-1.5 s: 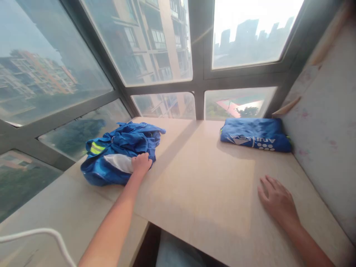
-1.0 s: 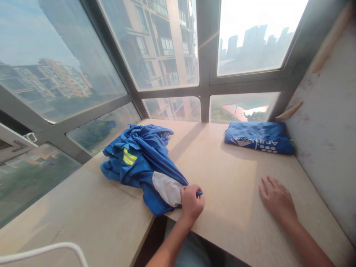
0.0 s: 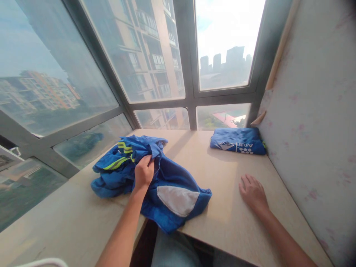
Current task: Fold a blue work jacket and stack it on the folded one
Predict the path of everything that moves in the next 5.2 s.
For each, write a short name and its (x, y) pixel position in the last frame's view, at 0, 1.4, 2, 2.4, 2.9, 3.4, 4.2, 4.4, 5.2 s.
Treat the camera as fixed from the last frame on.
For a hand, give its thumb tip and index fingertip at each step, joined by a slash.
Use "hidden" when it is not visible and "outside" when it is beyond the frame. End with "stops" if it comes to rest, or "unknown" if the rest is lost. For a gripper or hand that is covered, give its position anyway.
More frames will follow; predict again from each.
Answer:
blue work jacket with reflective stripes: (170, 189) (194, 199) (194, 201) (197, 201) (199, 204) (199, 193) (215, 202) (222, 161) (199, 184)
left hand: (157, 160)/(157, 156) (198, 223)/(199, 205) (198, 224)/(199, 208) (186, 195)/(183, 188) unknown
right hand: (242, 183)/(242, 178) (237, 221)/(230, 218) (236, 255)/(224, 238) unknown

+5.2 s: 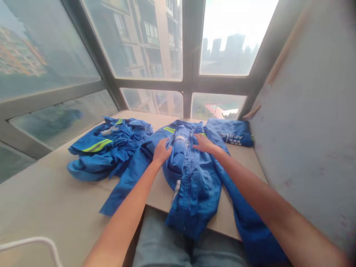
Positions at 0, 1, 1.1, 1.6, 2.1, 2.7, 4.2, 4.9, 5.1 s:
blue work jacket with reflective stripes: (189, 171) (189, 158) (189, 157) (191, 154) (190, 154) (191, 153) (185, 161) (186, 161) (188, 164)
left hand: (169, 146)/(168, 139) (161, 167)/(159, 161) (160, 166)/(156, 160) (147, 148)/(149, 149) (164, 123)/(161, 114) (167, 153)/(168, 152) (84, 134)/(83, 128) (171, 167)/(169, 160) (156, 160)/(160, 158)

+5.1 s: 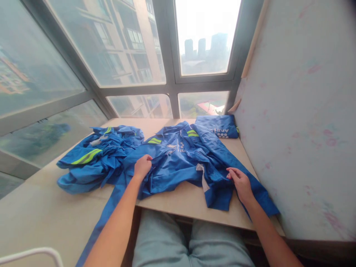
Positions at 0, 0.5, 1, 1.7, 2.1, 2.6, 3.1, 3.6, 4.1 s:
blue work jacket with reflective stripes: (178, 163) (178, 163) (175, 172) (178, 173) (177, 173) (178, 173) (178, 177) stops
left hand: (148, 163)/(152, 161) (112, 172)/(113, 168) (128, 189)/(123, 195) (180, 194)/(181, 185) (176, 194)/(179, 187) (170, 207)/(176, 201) (181, 213)/(184, 215) (178, 207)/(181, 212) (175, 215)/(178, 227)
right hand: (230, 169)/(227, 170) (218, 184)/(218, 178) (234, 168)/(235, 159) (237, 179)/(231, 178) (201, 179)/(198, 169) (193, 200)/(196, 204) (196, 195)/(195, 197) (195, 204)/(192, 204) (190, 210)/(188, 206)

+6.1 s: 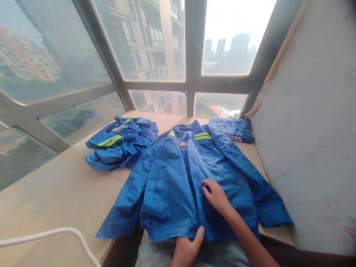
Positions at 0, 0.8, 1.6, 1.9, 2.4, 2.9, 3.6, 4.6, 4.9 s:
blue work jacket with reflective stripes: (192, 182) (192, 184) (191, 173) (188, 169) (187, 165) stops
left hand: (202, 228)/(198, 233) (185, 147)/(186, 145) (176, 138)/(175, 137) (177, 128)/(176, 128) (182, 134)/(185, 130) (181, 133)/(182, 133) (188, 133)/(186, 133) (189, 131)/(187, 131) (189, 131)/(188, 131)
right hand: (205, 187)/(200, 184) (188, 161)/(188, 158) (191, 163)/(187, 161) (190, 143)/(191, 141) (192, 135)/(192, 135) (191, 134)/(190, 135) stops

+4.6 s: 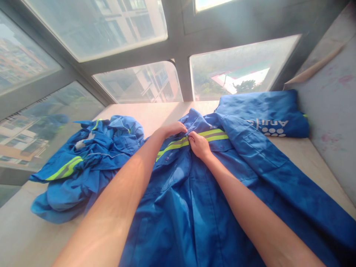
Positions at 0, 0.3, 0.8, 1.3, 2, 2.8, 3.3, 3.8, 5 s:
blue work jacket with reflective stripes: (192, 189) (192, 190) (192, 191) (192, 191) (191, 191) (187, 208) (195, 224) (195, 213) (194, 242)
left hand: (187, 133)/(183, 133) (188, 133)/(184, 134) (189, 136)/(185, 135) (187, 136)/(183, 138) (165, 131)/(158, 124) (168, 191)/(172, 178) (185, 202)/(184, 195) (180, 196)/(180, 188) outside
right hand: (190, 137)/(188, 139) (191, 137)/(188, 138) (192, 139)/(190, 141) (191, 139)/(189, 141) (190, 139)/(187, 140) (195, 181)/(190, 170) (204, 220)/(196, 202) unknown

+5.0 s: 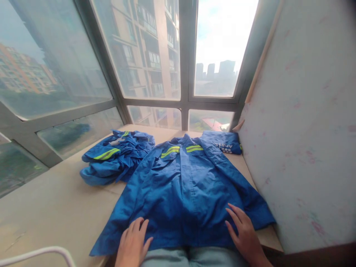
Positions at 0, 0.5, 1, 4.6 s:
blue work jacket with reflective stripes: (184, 191) (184, 191) (184, 183) (184, 178)
right hand: (227, 223)/(225, 210) (242, 230)/(235, 218) (247, 206)/(242, 194) (198, 181)/(198, 178)

